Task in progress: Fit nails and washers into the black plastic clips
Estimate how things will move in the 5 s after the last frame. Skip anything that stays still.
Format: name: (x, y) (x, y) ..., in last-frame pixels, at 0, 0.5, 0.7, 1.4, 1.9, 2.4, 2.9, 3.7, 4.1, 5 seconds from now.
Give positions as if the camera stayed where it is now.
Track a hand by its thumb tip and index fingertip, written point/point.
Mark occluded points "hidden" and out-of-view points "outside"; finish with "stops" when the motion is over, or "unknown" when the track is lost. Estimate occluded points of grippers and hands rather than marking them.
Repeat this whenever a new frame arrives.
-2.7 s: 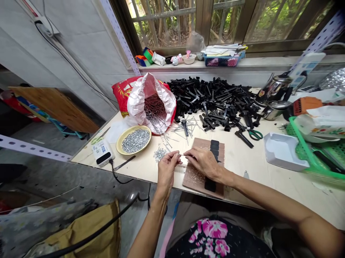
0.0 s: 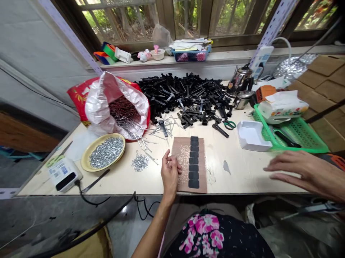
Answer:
black plastic clip: (163, 128) (162, 128) (161, 128) (178, 152) (178, 156) (178, 158) (180, 158) (185, 158) stops
left hand: (176, 158)/(170, 151) (141, 171)/(143, 168) (145, 170)/(146, 167) (141, 168)/(142, 169) (145, 170)/(146, 169) (144, 165)/(146, 166) (146, 162)/(147, 161) (150, 164)/(151, 162) (151, 164)/(151, 162) (153, 163)/(153, 162)
right hand: (276, 181)/(266, 176) (167, 142)/(169, 143) (164, 141)/(166, 144) (157, 155)/(154, 156) (157, 159)/(154, 159) (158, 160)/(155, 160) (156, 164)/(153, 163) (157, 164)/(158, 163) (158, 164)/(159, 163) (160, 163)/(161, 163)

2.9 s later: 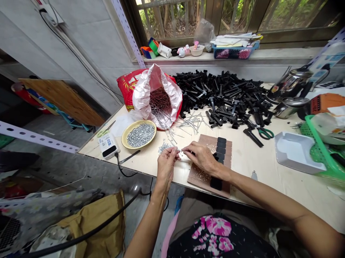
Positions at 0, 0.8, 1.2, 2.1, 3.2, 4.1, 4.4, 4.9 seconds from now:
black plastic clip: (208, 154) (214, 155) (214, 155) (215, 156) (214, 158) (250, 157) (254, 157) (253, 162)
left hand: (178, 149)/(176, 149) (181, 151)/(179, 150) (181, 152)/(180, 150) (183, 152)/(182, 151) (184, 150)/(186, 150) (217, 149)/(213, 147) (214, 149)/(214, 148) (212, 149)/(212, 149)
right hand: (185, 153)/(181, 152) (186, 153)/(186, 153) (187, 153)/(187, 153) (189, 153)/(189, 154) (193, 154)/(191, 154) (222, 150)/(219, 151) (223, 151)/(219, 151) (220, 152)/(218, 152)

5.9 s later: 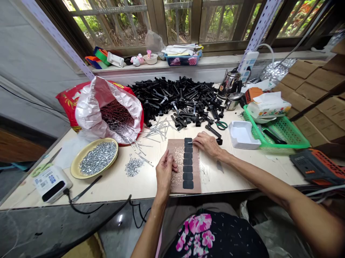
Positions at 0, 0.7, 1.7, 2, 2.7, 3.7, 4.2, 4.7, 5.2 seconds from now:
black plastic clip: (216, 141) (213, 156) (215, 160) hidden hidden hidden hidden hidden hidden
bunch of black plastic clips: hidden hidden hidden hidden hidden (159, 134) (163, 134) (152, 139) (151, 144)
left hand: (172, 156)/(168, 150) (170, 156)/(163, 149) (170, 156)/(163, 150) (171, 155)/(163, 148) (181, 143)/(182, 142) (163, 128)/(162, 128) (168, 128)/(169, 127) (160, 136)/(158, 133) (160, 141)/(158, 138)
right hand: (194, 143)/(194, 144) (192, 168)/(192, 170) (191, 163)/(192, 166) (255, 184)/(255, 190) (212, 129)/(210, 128) (169, 116)/(173, 113) (172, 108)/(174, 104) (177, 121)/(179, 126) (161, 143)/(157, 139)

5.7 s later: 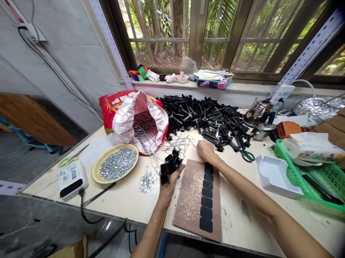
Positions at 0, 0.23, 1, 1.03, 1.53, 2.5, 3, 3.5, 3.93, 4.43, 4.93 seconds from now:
bunch of black plastic clips: (171, 165) (177, 165) (176, 165) (175, 165) (169, 159) (169, 158) (175, 156) (180, 157) (176, 157) (167, 158) (175, 153)
left hand: (183, 167)/(178, 161) (186, 169)/(180, 160) (187, 168)/(182, 160) (186, 168)/(181, 160) (181, 161)/(178, 156) (178, 161)/(175, 157) (184, 161)/(180, 157) (186, 161)/(181, 154) (182, 161)/(178, 156) (178, 157)/(173, 154) (183, 157)/(179, 153)
right hand: (200, 146)/(198, 145) (198, 140)/(197, 129) (187, 146)/(182, 144) (187, 143)/(182, 142) (194, 138)/(193, 130) (183, 147)/(184, 144) (191, 143)/(188, 142) (182, 141)/(181, 132) (178, 144)/(174, 143) (185, 152)/(189, 155) (199, 129)/(194, 131)

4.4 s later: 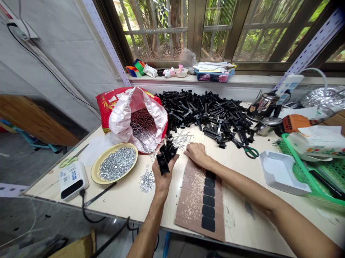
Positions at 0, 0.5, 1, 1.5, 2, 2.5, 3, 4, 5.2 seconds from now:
bunch of black plastic clips: (167, 156) (175, 150) (173, 150) (169, 149) (177, 152) (179, 147) (184, 144) (181, 145) (168, 153)
left hand: (177, 155)/(173, 151) (183, 155)/(179, 150) (184, 153)/(180, 149) (181, 153)/(175, 149) (190, 157)/(184, 151) (192, 156)/(185, 150) (192, 150)/(189, 145) (181, 141)/(180, 137) (168, 146)/(179, 153)
right hand: (186, 149)/(190, 152) (200, 126)/(194, 128) (188, 131)/(186, 129) unknown

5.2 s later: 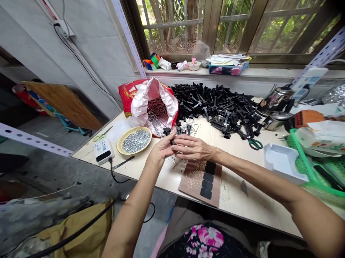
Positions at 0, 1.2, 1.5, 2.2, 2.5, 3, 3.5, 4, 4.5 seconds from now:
bunch of black plastic clips: (175, 136) (184, 134) stops
black plastic clip: hidden (198, 157) (205, 156) (215, 156) (216, 159) (215, 163) (241, 157) (248, 157) (241, 169)
left hand: (176, 127)/(185, 134) (174, 153)/(172, 153) (176, 154)/(175, 151) (183, 155)/(182, 154) (184, 155)/(183, 155) (185, 156)/(184, 156) (184, 152)/(183, 151) (188, 154)/(186, 150) (186, 153)/(184, 151)
right hand: (183, 157)/(176, 158) (182, 157)/(176, 154) (185, 155)/(180, 154) (188, 155)/(191, 157) (190, 156)/(191, 158) (190, 158)/(189, 159) (217, 149)/(215, 150) (222, 163)/(219, 165) (216, 166)/(214, 169)

